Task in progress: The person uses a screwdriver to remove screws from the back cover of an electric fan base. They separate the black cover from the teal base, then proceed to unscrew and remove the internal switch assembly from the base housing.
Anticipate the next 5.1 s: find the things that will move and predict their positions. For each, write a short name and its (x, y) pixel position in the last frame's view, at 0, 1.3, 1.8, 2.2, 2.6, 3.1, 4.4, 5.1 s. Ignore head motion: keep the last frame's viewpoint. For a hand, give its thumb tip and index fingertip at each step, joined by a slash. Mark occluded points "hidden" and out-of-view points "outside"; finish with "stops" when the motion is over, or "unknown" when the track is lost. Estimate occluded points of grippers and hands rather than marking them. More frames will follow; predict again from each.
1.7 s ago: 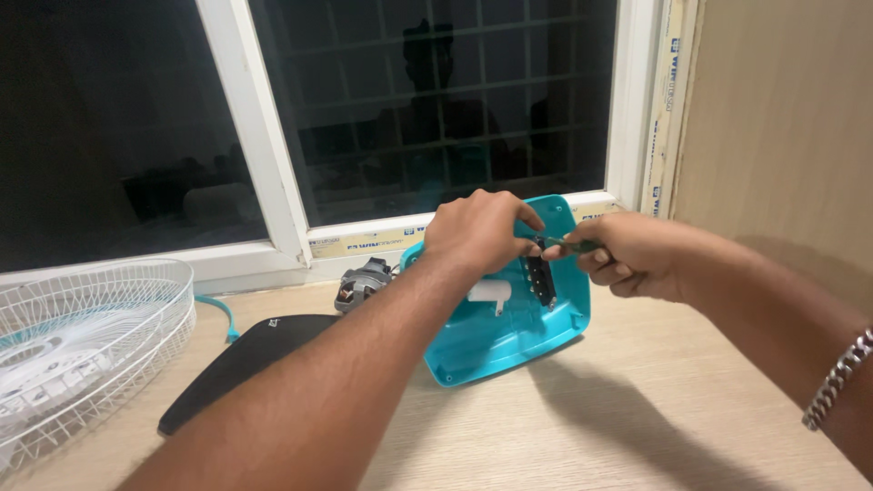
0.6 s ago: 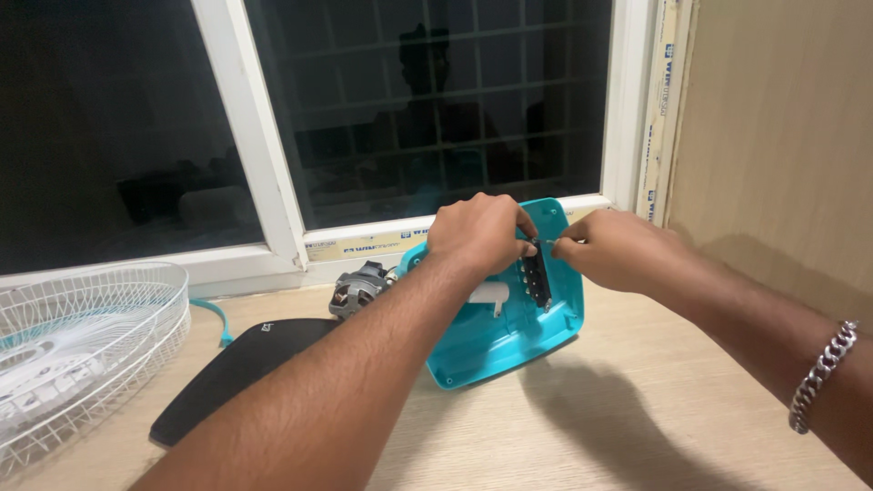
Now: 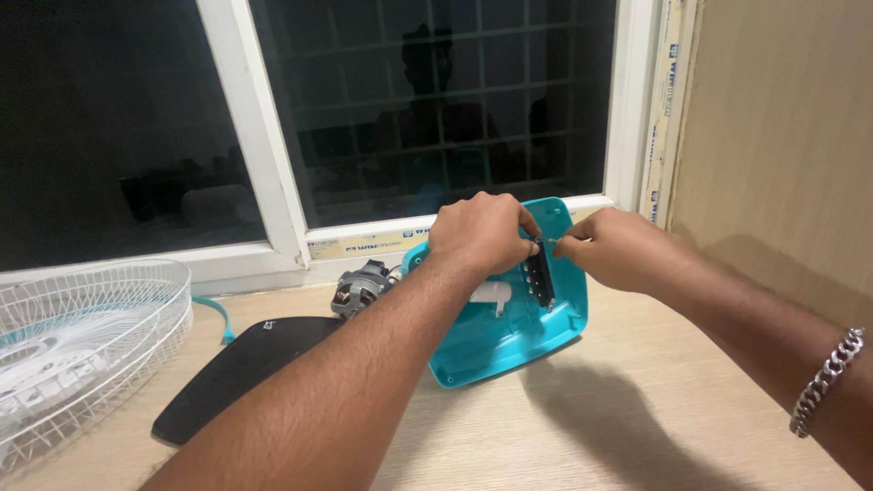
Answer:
green-handled screwdriver: (567, 241) hidden (588, 265) (589, 264) (592, 268) (588, 265) hidden (584, 263)
right hand: (566, 246)/(563, 254) (565, 254)/(580, 270) (562, 241)/(555, 243) (563, 241)/(557, 239) (562, 244)/(557, 246) (561, 247)/(546, 259) (548, 247)/(543, 276) (545, 247)/(541, 272)

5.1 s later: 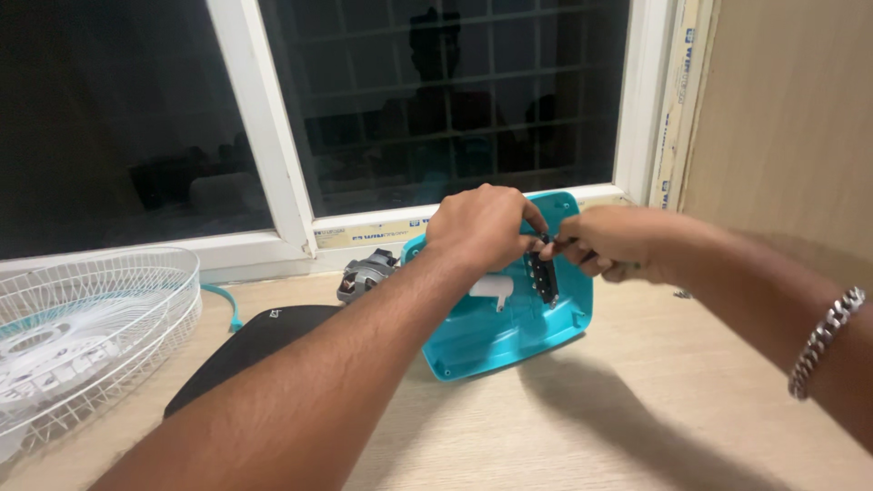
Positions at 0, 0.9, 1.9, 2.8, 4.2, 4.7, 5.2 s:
green-handled screwdriver: (593, 255) (596, 269) (589, 270) (597, 261) (588, 262) (596, 249) (605, 236)
right hand: (554, 238)/(549, 264) (560, 232)/(553, 263) (561, 241)/(541, 257) (553, 247)/(570, 268) (552, 233)/(534, 253) (563, 239)/(571, 245) (548, 225)/(559, 240)

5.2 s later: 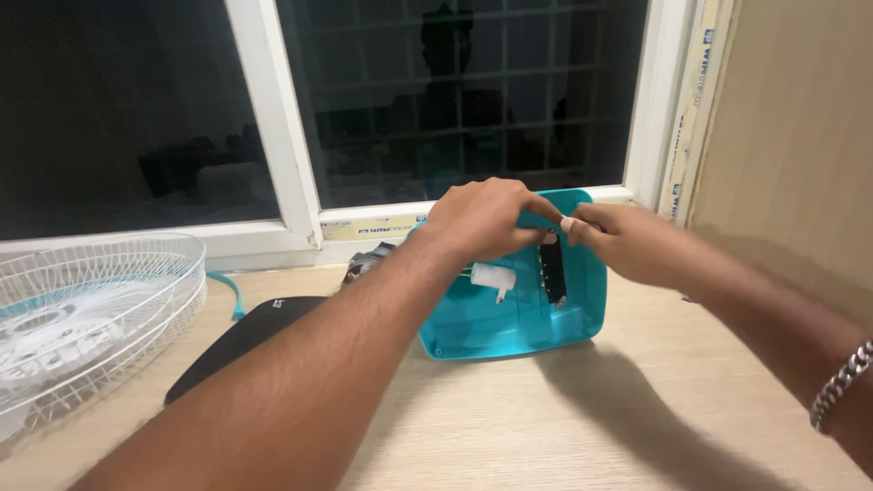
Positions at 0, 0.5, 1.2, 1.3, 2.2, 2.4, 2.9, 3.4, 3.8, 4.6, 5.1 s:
green-handled screwdriver: (616, 238) (626, 225) (608, 256) (606, 255) (605, 269) (596, 264) (601, 261) (616, 233) (643, 264) (605, 294) (598, 306)
left hand: (550, 246)/(554, 224) (562, 244)/(567, 235) (549, 244)/(560, 240) (547, 247)/(558, 242) (553, 255)/(553, 241) (549, 257)/(564, 231) (541, 244)/(553, 232) (553, 236)/(569, 157) (548, 242)/(563, 231) (551, 244)/(572, 233) (554, 247)/(574, 232)
right hand: (558, 225)/(568, 241) (583, 219)/(589, 214) (569, 271)/(580, 243) (565, 273)/(579, 245) (556, 280)/(569, 261) (542, 288)/(564, 259) (549, 272)/(561, 252) (572, 242)/(575, 232) (639, 239)/(629, 227) (568, 301)/(578, 310) (564, 311)/(573, 316)

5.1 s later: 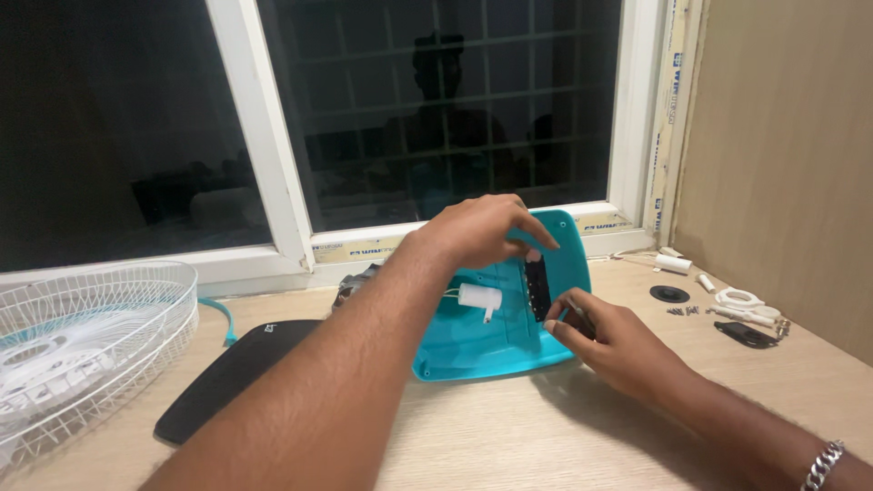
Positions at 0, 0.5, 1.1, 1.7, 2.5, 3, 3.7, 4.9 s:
green-handled screwdriver: (578, 318) (575, 328) (572, 330) (565, 338) (563, 348) stops
left hand: (534, 262)/(553, 247) (539, 271)/(548, 245) (536, 268)/(534, 251) (537, 268)/(545, 244) (531, 255)/(542, 250) (530, 254)/(544, 251) (534, 263)/(539, 252) (534, 258)/(553, 244)
right hand: (547, 324)/(555, 329) (545, 334)/(550, 332) (543, 337)/(552, 337) (532, 345)/(541, 347) (532, 357)/(542, 359) (532, 360)/(540, 357) (534, 361)/(539, 356) (536, 367)/(539, 364)

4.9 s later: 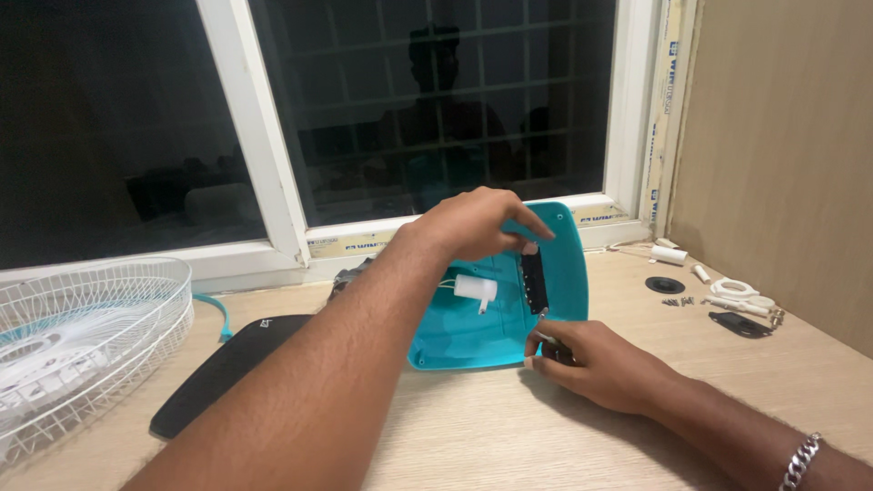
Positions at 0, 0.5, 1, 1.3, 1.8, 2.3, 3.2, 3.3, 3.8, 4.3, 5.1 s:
green-handled screwdriver: (555, 348) (554, 346) (559, 341) (559, 335) (565, 320) (558, 319) (415, 405) (408, 399) (417, 383) (486, 363) (579, 335)
left hand: (528, 253)/(548, 239) (534, 266)/(532, 246) (539, 272)/(534, 250) (549, 254)/(541, 243) (517, 334)/(515, 293) (512, 341)/(512, 292) (424, 298)/(386, 265) (433, 310)/(405, 273) (428, 326)/(411, 291) (424, 327)/(405, 305) (523, 306)/(545, 246)
right hand: (531, 362)/(535, 360) (530, 361)/(538, 361) (530, 354)/(537, 354) (528, 348)/(539, 346) (522, 331)/(514, 330) (519, 339)/(511, 336) (399, 432)/(395, 418) (387, 424)/(386, 409) (389, 410)/(382, 399) (530, 320)/(492, 259) (581, 302)/(562, 312)

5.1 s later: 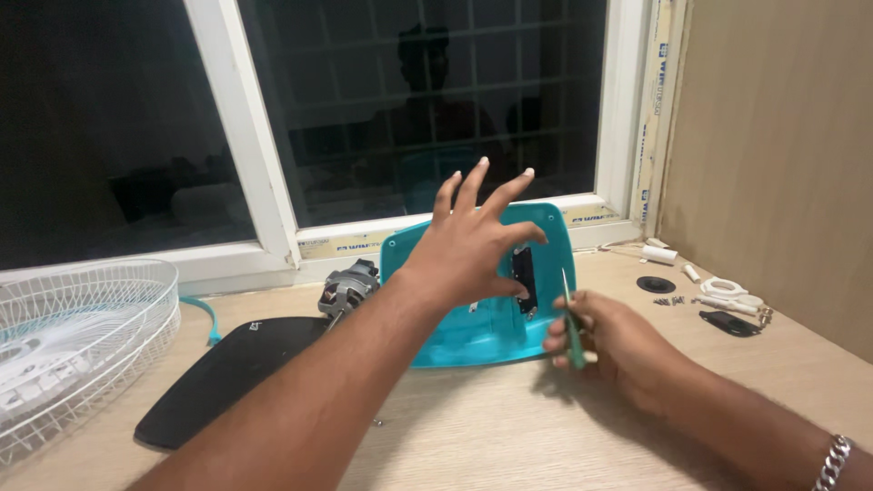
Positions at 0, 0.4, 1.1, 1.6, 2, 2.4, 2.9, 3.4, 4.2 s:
green-handled screwdriver: (573, 334) (557, 351) (564, 353) (573, 349) (569, 350) (570, 353) (574, 349) (579, 344) (551, 318)
left hand: (517, 305)/(540, 245) (525, 313)/(528, 248) (513, 326)/(535, 287) (505, 323)/(526, 284) (512, 332)/(526, 288) (513, 333)/(528, 284) (526, 336)/(530, 284) (523, 325)/(525, 285) (513, 325)/(524, 277)
right hand: (575, 302)/(556, 311) (549, 321)/(535, 344) (549, 319)/(527, 346) (560, 329)/(532, 338) (552, 324)/(527, 338) (553, 327)/(528, 340) (552, 323)/(534, 334) (550, 319)/(544, 331) (541, 323)/(550, 336)

